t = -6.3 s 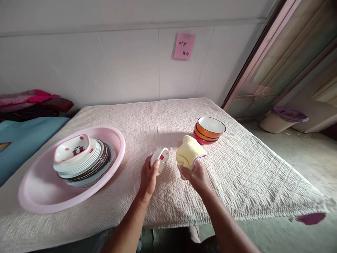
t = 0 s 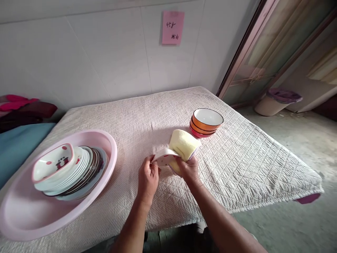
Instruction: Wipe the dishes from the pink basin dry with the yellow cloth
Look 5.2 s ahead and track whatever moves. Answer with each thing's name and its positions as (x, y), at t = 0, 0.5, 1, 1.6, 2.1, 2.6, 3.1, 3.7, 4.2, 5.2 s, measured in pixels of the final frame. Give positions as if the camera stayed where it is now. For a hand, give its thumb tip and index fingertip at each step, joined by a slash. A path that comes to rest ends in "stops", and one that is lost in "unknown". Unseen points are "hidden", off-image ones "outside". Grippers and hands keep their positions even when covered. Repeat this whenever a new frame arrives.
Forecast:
yellow cloth: (183, 146) (179, 151) (177, 155) (183, 158) (186, 150) (181, 165) (192, 153) (182, 163) (180, 186) (177, 186)
small white square dish with red figure: (165, 158) (164, 158) (160, 158) (164, 151) (168, 152) (169, 153) (168, 145) (166, 142) (166, 142) (172, 139)
left hand: (158, 161)/(157, 158) (161, 161)/(160, 161) (164, 161)/(164, 167) (161, 158)/(161, 160) (166, 156)/(166, 163) (171, 154)/(171, 151) (165, 147)/(166, 152) (166, 146)/(165, 149) (163, 145)/(163, 149) (169, 148)/(171, 148)
right hand: (176, 155)/(175, 152) (170, 160)/(170, 152) (172, 163)/(169, 150) (176, 155)/(176, 149) (180, 162)/(180, 158) (178, 167)/(176, 162) (191, 151)/(192, 149) (180, 165)/(179, 163) (178, 189)/(174, 186) (175, 187)/(171, 183)

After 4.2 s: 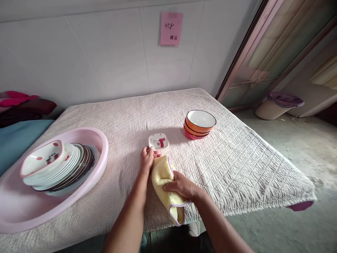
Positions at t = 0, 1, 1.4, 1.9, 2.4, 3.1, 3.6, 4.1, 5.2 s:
yellow cloth: (167, 186) (164, 187) (164, 185) (161, 183) (157, 180) (155, 182) (154, 182) (155, 179) (165, 171)
pink-rimmed square bowl with cat picture: (43, 159) (43, 159) (43, 159) (43, 159) (43, 159) (41, 160) (49, 160) (70, 163) (139, 172)
left hand: (155, 145)/(155, 149) (160, 148)/(162, 148) (158, 146)/(158, 144) (157, 147)/(157, 143) (131, 155)/(136, 149) (19, 169)/(10, 181) (31, 166)/(24, 174) (56, 169)/(47, 181) (124, 166)/(136, 162)

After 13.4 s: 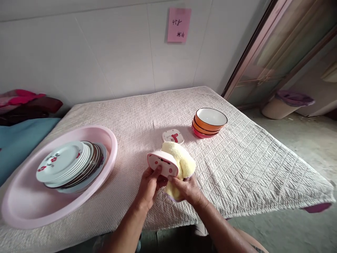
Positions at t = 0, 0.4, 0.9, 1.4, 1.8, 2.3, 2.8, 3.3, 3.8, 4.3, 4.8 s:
yellow cloth: (181, 164) (189, 172) (196, 183) (194, 183) (192, 181) (194, 176) (191, 170) (194, 161) (187, 174) (197, 163) (195, 169)
pink-rimmed square bowl with cat picture: (163, 164) (172, 165) (179, 166) (176, 168) (174, 171) (181, 167) (173, 169) (180, 172) (168, 167) (179, 166) (178, 165)
left hand: (162, 165)/(164, 164) (169, 168)/(171, 178) (170, 164)/(172, 164) (166, 163)/(170, 160) (166, 161)/(175, 161) (171, 167)/(172, 159) (162, 163)/(166, 162) (169, 165)/(169, 156) (154, 160)/(161, 158) (168, 165)/(167, 172) (169, 166)/(169, 168)
right hand: (168, 175)/(170, 159) (178, 174)/(176, 162) (189, 172)/(183, 164) (188, 168)/(184, 163) (186, 168)/(180, 164) (186, 167)/(183, 159) (182, 169)/(180, 158) (185, 171)/(185, 161) (177, 173)/(177, 161) (189, 163)/(189, 155) (186, 168)/(186, 159)

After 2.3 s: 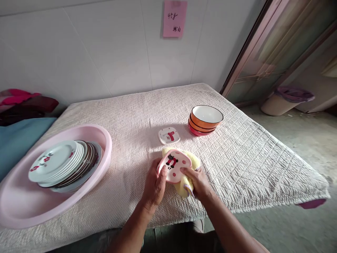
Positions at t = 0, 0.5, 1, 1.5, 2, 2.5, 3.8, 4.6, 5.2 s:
yellow cloth: (187, 174) (185, 168) (188, 159) (180, 172) (191, 162) (189, 167) (190, 165) (185, 178) (185, 178)
pink-rimmed square bowl with cat picture: (174, 165) (167, 168) (174, 170) (162, 166) (174, 164) (172, 163) (171, 165) (164, 139) (169, 135)
left hand: (165, 166)/(167, 157) (155, 161)/(160, 160) (163, 164)/(163, 155) (147, 158)/(156, 156) (162, 163)/(161, 171) (163, 164)/(164, 166) (162, 163)/(161, 169) (160, 146)/(155, 147) (165, 140)/(167, 143)
right hand: (180, 166)/(177, 158) (176, 167)/(175, 157) (179, 169)/(180, 160) (171, 171)/(172, 160) (183, 161)/(183, 153) (180, 166)/(181, 157) (182, 164)/(182, 155) (184, 180)/(182, 173) (184, 182)/(180, 173)

